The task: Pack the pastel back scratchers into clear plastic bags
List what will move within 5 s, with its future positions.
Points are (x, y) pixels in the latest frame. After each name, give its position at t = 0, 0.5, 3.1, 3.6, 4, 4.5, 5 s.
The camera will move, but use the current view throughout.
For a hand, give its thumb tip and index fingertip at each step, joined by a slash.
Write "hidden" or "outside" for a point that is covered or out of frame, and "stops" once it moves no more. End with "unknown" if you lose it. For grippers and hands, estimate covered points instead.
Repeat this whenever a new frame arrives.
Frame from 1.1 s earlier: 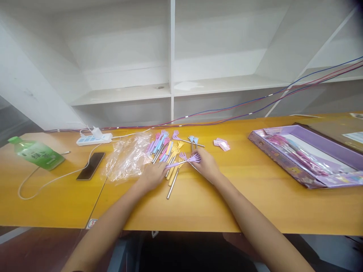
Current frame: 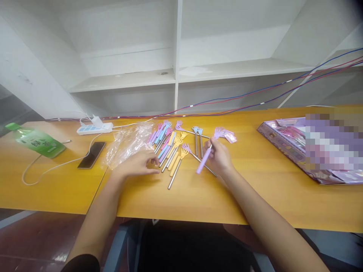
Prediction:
purple telescopic back scratcher: (209, 150) (210, 155) (204, 157) (205, 157) (212, 153) (200, 161) (193, 163)
narrow clear plastic bag: hidden (141, 146) (201, 157) (200, 158) (207, 155) (185, 167) (179, 171)
left hand: (158, 169)/(157, 165) (153, 158)/(156, 159) unknown
right hand: (210, 136)/(209, 147) (204, 138)/(209, 150) (196, 148)/(202, 155) (196, 149)/(201, 156) (208, 144)/(211, 152) (185, 174)/(192, 171) (180, 175)/(182, 170)

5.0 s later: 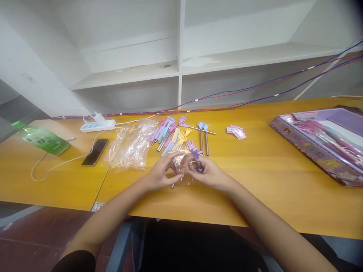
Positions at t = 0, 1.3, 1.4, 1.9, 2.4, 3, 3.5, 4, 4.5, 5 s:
purple telescopic back scratcher: (197, 161) (202, 160) (202, 160) (198, 163) (198, 155) (193, 160) (185, 162) (173, 153) (166, 153) (160, 157)
narrow clear plastic bag: (183, 170) (181, 161) (185, 161) (171, 168) (158, 154) (164, 158) (161, 160) (153, 151) (156, 151) (155, 157)
left hand: (183, 177)/(185, 154) (173, 170)/(173, 157) (175, 169)/(168, 145) (189, 180)/(183, 161) (174, 162)/(167, 149) (179, 165)/(175, 152) (182, 166)/(177, 157) (167, 151)/(163, 147) (174, 158)/(167, 152) (178, 162)/(172, 157)
right hand: (184, 174)/(185, 169) (187, 160)/(193, 159) (186, 160)/(190, 159) (181, 165)/(188, 163) (200, 155)/(196, 161) (193, 161)/(187, 163) (187, 165)/(178, 156) (189, 161)/(189, 157) (190, 157)/(194, 158) (188, 163)/(185, 164)

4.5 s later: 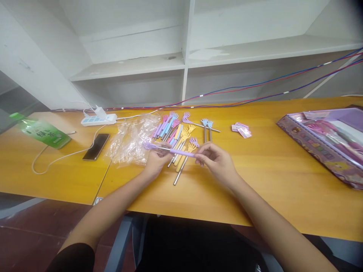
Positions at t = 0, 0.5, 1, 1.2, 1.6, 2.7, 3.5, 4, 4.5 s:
purple telescopic back scratcher: (169, 150) (163, 154) (159, 154) (161, 152) (162, 150) (170, 149) (172, 148) (187, 162) (188, 186)
narrow clear plastic bag: (159, 147) (158, 153) (158, 154) (160, 152) (160, 150) (168, 147) (169, 145) (186, 157) (186, 181)
left hand: (177, 155)/(170, 149) (182, 159)/(175, 153) (191, 172)/(183, 163) (191, 175)/(186, 168) (186, 164)/(185, 162) (181, 158)/(178, 155) (188, 173)/(183, 162) (187, 187)/(190, 177) (177, 155)/(178, 144)
right hand: (194, 154)/(199, 155) (193, 160)/(189, 161) (187, 166)/(186, 159) (185, 168)/(182, 162) (187, 163)/(184, 160) (186, 171)/(188, 172) (183, 166)/(185, 163) (194, 151)/(190, 149) (183, 167)/(182, 165)

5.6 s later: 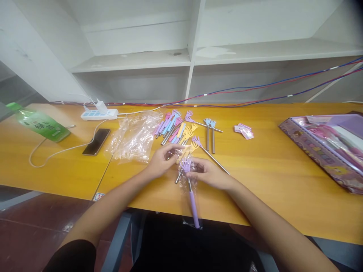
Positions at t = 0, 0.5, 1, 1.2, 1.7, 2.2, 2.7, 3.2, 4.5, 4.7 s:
narrow clear plastic bag: (189, 187) (189, 186) (189, 189) (191, 189) (193, 192) stops
left hand: (179, 156)/(185, 149) (180, 152)/(182, 151) (177, 150)/(179, 151) (184, 158)/(181, 154) (183, 158)/(184, 159) (182, 157)/(180, 160) (182, 159)/(181, 158) (181, 163)/(181, 156) (179, 157)/(177, 158) (176, 158)/(176, 160)
right hand: (185, 175)/(184, 170) (185, 175)/(183, 170) (185, 177)/(182, 172) (185, 176)/(182, 170) (187, 180)/(181, 173) stops

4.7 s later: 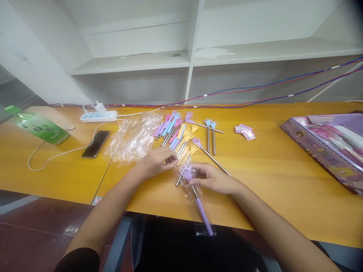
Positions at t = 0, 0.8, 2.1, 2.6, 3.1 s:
left hand: (176, 160)/(176, 162) (179, 166)/(179, 160) (169, 150)/(174, 155) (173, 148)/(174, 151) (171, 147)/(176, 149)
right hand: (186, 183)/(184, 178) (187, 184)/(180, 176) (187, 188)/(184, 181) (207, 141)/(208, 147) (244, 133)/(250, 133)

